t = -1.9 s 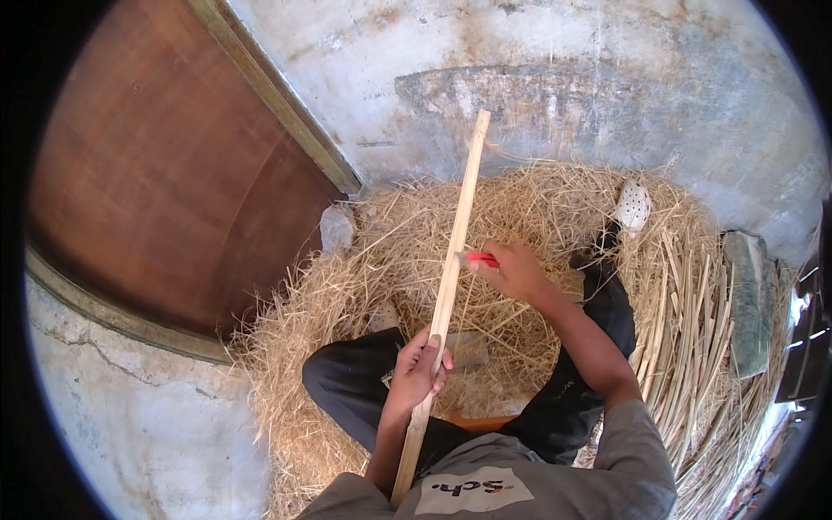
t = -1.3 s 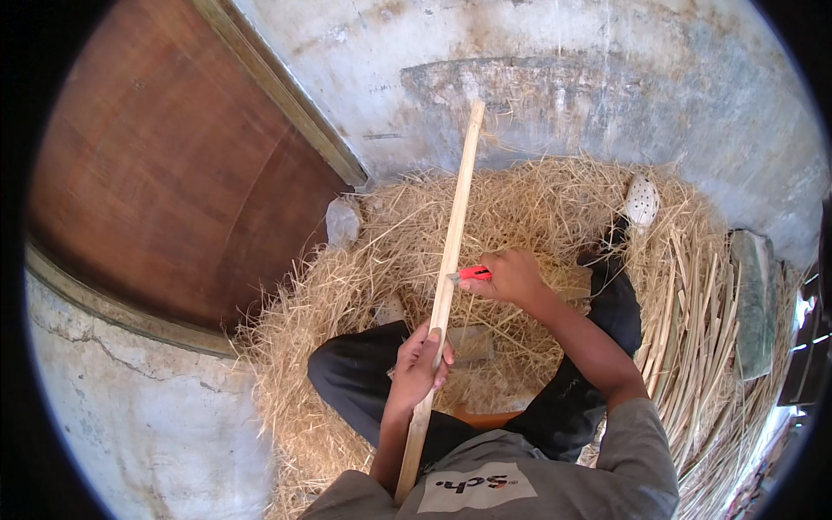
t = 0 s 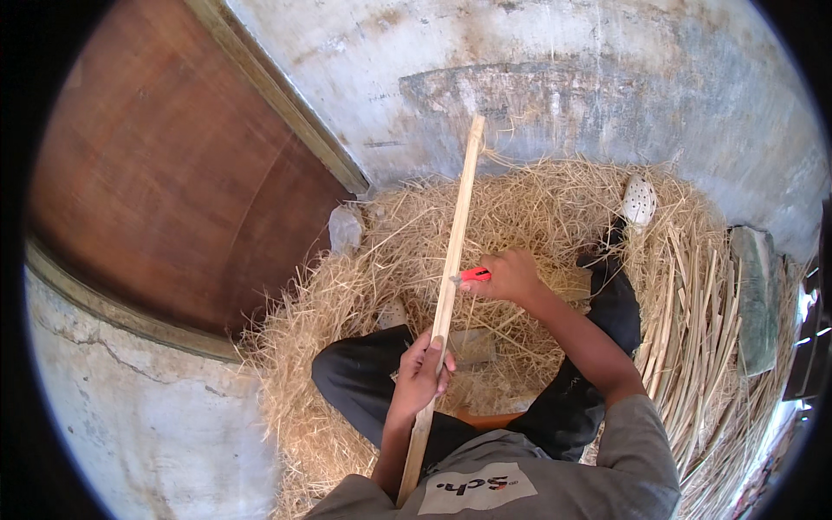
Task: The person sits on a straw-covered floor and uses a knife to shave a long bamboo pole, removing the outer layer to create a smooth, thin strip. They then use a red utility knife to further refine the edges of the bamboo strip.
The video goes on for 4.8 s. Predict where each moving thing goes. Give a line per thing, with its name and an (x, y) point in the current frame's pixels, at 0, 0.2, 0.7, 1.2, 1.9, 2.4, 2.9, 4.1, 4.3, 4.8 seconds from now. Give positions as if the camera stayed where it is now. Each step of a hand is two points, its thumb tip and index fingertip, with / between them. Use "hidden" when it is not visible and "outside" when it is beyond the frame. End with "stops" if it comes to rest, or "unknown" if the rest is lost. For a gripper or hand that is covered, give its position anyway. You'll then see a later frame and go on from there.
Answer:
long bamboo strip: (445, 308) (450, 309) (467, 322) (473, 329) (438, 314) (451, 318) (476, 320) (448, 314) (451, 316) (476, 328)
red utility knife: (476, 274) (486, 251) (519, 200) (534, 192) (473, 288) (498, 234) (537, 185) (482, 253) (485, 250) (537, 187)
left hand: (438, 340)/(450, 328) (442, 340)/(455, 330) (453, 362)/(467, 356) (456, 376)/(471, 371) (431, 344)/(446, 334) (440, 360)/(455, 350) (458, 377)/(473, 368) (448, 354)/(444, 328) (451, 356)/(448, 329) (467, 385)/(465, 359)
right hand: (461, 293)/(491, 277) (471, 266)/(496, 252) (501, 204)/(524, 213) (520, 188)/(544, 205) (459, 306)/(486, 290) (483, 245)/(509, 239) (521, 178)/(538, 193) (464, 266)/(494, 258) (470, 264)/(495, 250) (522, 181)/(544, 200)

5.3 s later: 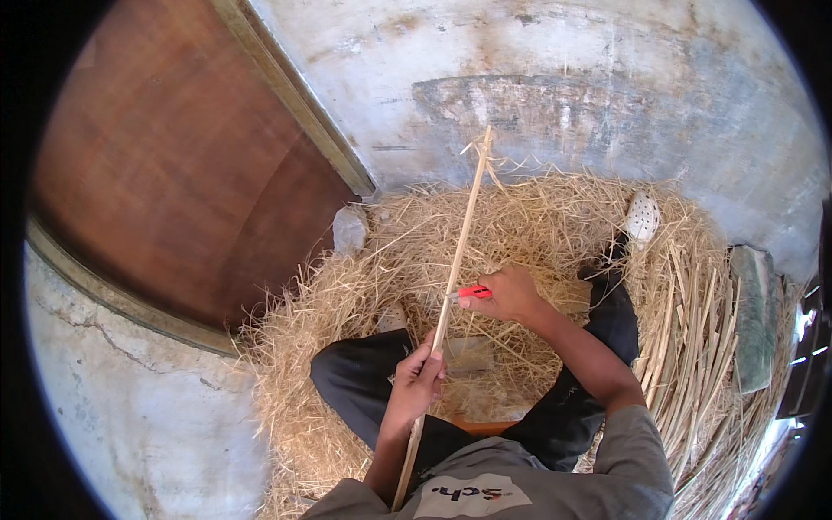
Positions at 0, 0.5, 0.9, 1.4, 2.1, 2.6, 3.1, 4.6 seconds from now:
long bamboo strip: (442, 320) (458, 324) (465, 328) (464, 335) (449, 324) (462, 323) (468, 330) (446, 326)
red utility knife: (476, 291) (497, 251) (507, 240) (510, 238) (478, 289) (502, 249) (517, 225) (473, 295)
left hand: (438, 352)/(437, 328) (452, 362)/(450, 336) (461, 372)/(456, 344) (460, 383)/(457, 355) (442, 360)/(444, 334) (451, 368)/(450, 340) (456, 382)/(454, 353) (443, 369)/(436, 340)
right hand: (459, 307)/(491, 295) (477, 266)/(505, 265) (486, 247)/(510, 259) (494, 241)/(519, 250) (462, 305)/(493, 294) (481, 260)/(508, 260) (499, 228)/(522, 236) (459, 303)/(483, 295)

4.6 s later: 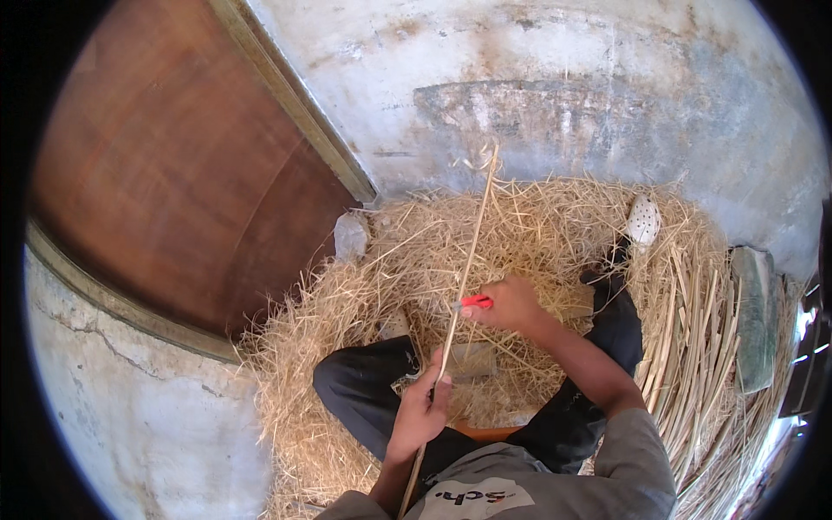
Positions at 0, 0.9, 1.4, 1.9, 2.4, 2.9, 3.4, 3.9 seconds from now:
long bamboo strip: (451, 333) (454, 333) (444, 337) (458, 335) (461, 335) (480, 348) (463, 344) (459, 334)
red utility knife: (477, 302) (487, 279) (476, 306) (495, 274) (496, 275) (542, 212) (520, 254) (489, 286)
left hand: (448, 375)/(441, 347) (447, 381)/(443, 347) (442, 384)/(437, 354) (451, 385)/(448, 357) (455, 381)/(450, 349) (465, 409)/(462, 374) (455, 384)/(455, 358) (450, 377)/(451, 350)
right hand: (463, 309)/(486, 301) (472, 294)/(498, 280) (459, 318)/(486, 307) (477, 280)/(504, 281) (482, 284)/(507, 275) (529, 208)/(550, 225) (498, 250)/(526, 273) (471, 298)/(501, 294)

